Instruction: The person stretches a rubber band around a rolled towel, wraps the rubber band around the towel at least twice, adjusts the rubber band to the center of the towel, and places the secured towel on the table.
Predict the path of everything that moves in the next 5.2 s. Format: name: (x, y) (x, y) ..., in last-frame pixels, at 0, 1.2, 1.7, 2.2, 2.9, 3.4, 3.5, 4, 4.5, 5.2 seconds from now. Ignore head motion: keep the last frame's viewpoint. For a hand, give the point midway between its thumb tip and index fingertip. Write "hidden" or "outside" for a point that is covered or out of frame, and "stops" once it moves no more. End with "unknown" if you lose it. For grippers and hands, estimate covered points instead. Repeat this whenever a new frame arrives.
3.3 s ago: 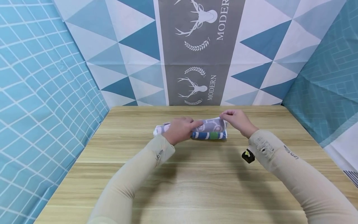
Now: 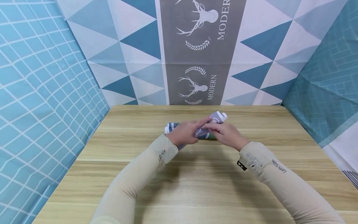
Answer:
rolled lavender patterned towel: (200, 131) (186, 137) (181, 134) (182, 135) (187, 135) (183, 136) (182, 137) (181, 138) (187, 141) (206, 135)
thin rubber band: (203, 128) (204, 128) (199, 134) (209, 122) (203, 125) (206, 125) (206, 123) (213, 119) (213, 122) hidden
left hand: (202, 130) (190, 116) (180, 113) (182, 113) (189, 117) (184, 117) (183, 117) (184, 116) (194, 123) (203, 134)
right hand: (204, 130) (207, 135) (201, 146) (219, 129) (206, 142) (211, 131) (213, 129) (225, 123) (212, 129) (220, 141)

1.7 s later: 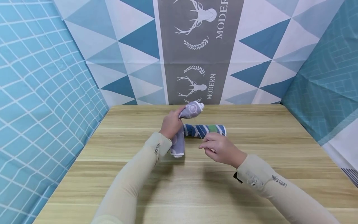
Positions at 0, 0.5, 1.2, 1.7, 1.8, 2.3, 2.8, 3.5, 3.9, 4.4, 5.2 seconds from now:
rolled lavender patterned towel: (181, 133) (181, 134) (187, 135) (182, 136) (181, 136) (181, 137) (186, 140) (205, 135) (205, 138) (194, 142) (198, 143)
thin rubber band: (198, 134) (208, 122) (202, 125) (205, 125) (205, 122) (212, 118) (212, 121) hidden hidden (212, 132) (212, 129)
left hand: (179, 113) (181, 113) (188, 116) (183, 116) (182, 116) (183, 116) (193, 123) (202, 134) (202, 136) (199, 131) (202, 126)
right hand: (200, 146) (218, 128) (205, 141) (210, 130) (212, 129) (224, 122) (212, 128) (219, 140) (214, 139) (213, 135) (208, 128)

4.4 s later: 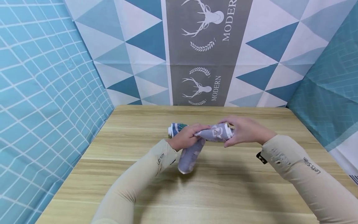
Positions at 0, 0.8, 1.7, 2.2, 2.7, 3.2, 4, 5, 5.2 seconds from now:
rolled lavender patterned towel: (199, 143) (204, 144) (204, 141) (191, 135) (183, 132) (180, 134) (187, 139) stops
thin rubber band: (218, 134) (217, 130) (211, 124) (207, 122) (197, 127) (194, 124) (202, 124) (208, 123) (213, 122)
left hand: (204, 132) (208, 128) (205, 122) (191, 112) (180, 110) (178, 112) (191, 118) stops
right hand: (218, 137) (214, 129) (211, 131) (215, 134) (205, 143) (202, 134) (207, 133) (217, 129) (221, 126)

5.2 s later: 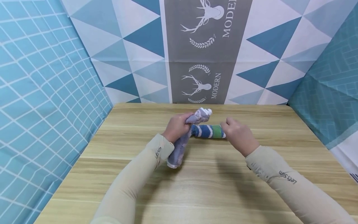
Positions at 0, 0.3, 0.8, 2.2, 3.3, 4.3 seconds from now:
rolled lavender patterned towel: (183, 138) (186, 140) (188, 153) (204, 150) (212, 140) (215, 146)
thin rubber band: (213, 121) (211, 119) hidden (220, 134) (211, 121) (205, 132)
left hand: (189, 119) (193, 121) (203, 132) (210, 135) (202, 122) (202, 123)
right hand: (221, 125) (215, 124) (211, 133) (223, 142) (208, 133) (210, 142)

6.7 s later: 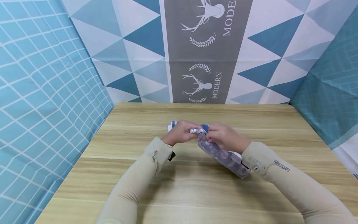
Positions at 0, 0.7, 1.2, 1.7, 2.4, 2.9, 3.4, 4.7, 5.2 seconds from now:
rolled lavender patterned towel: (217, 151) (207, 140) (206, 139) (205, 144) (210, 145) (211, 145) (206, 136) (213, 140) (217, 147)
thin rubber band: (204, 138) (204, 136) (204, 136) (205, 135) (206, 135) (202, 133) (205, 132) (208, 130) (208, 136)
left hand: (199, 135) (187, 121) (196, 123) (193, 123) (196, 131) (197, 125) (192, 118) (198, 118) (198, 128)
right hand: (205, 141) (215, 148) (206, 147) (197, 138) (209, 139) (202, 136) (207, 142) (212, 136) (212, 139)

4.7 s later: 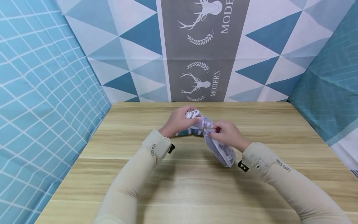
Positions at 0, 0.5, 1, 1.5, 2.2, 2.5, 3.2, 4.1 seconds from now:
rolled lavender patterned towel: (212, 139) (216, 146) (215, 152) (200, 142) (207, 146) (212, 155) (216, 161) (208, 139)
thin rubber band: (207, 129) (207, 135) (203, 136) (198, 137) (201, 139) (204, 145) hidden (206, 133)
left hand: (197, 117) (197, 127) (201, 124) (184, 114) (193, 124) (193, 134) (196, 125) (184, 118)
right hand: (211, 135) (211, 138) (200, 141) (202, 153) (201, 142) (204, 149) (198, 143) (207, 141)

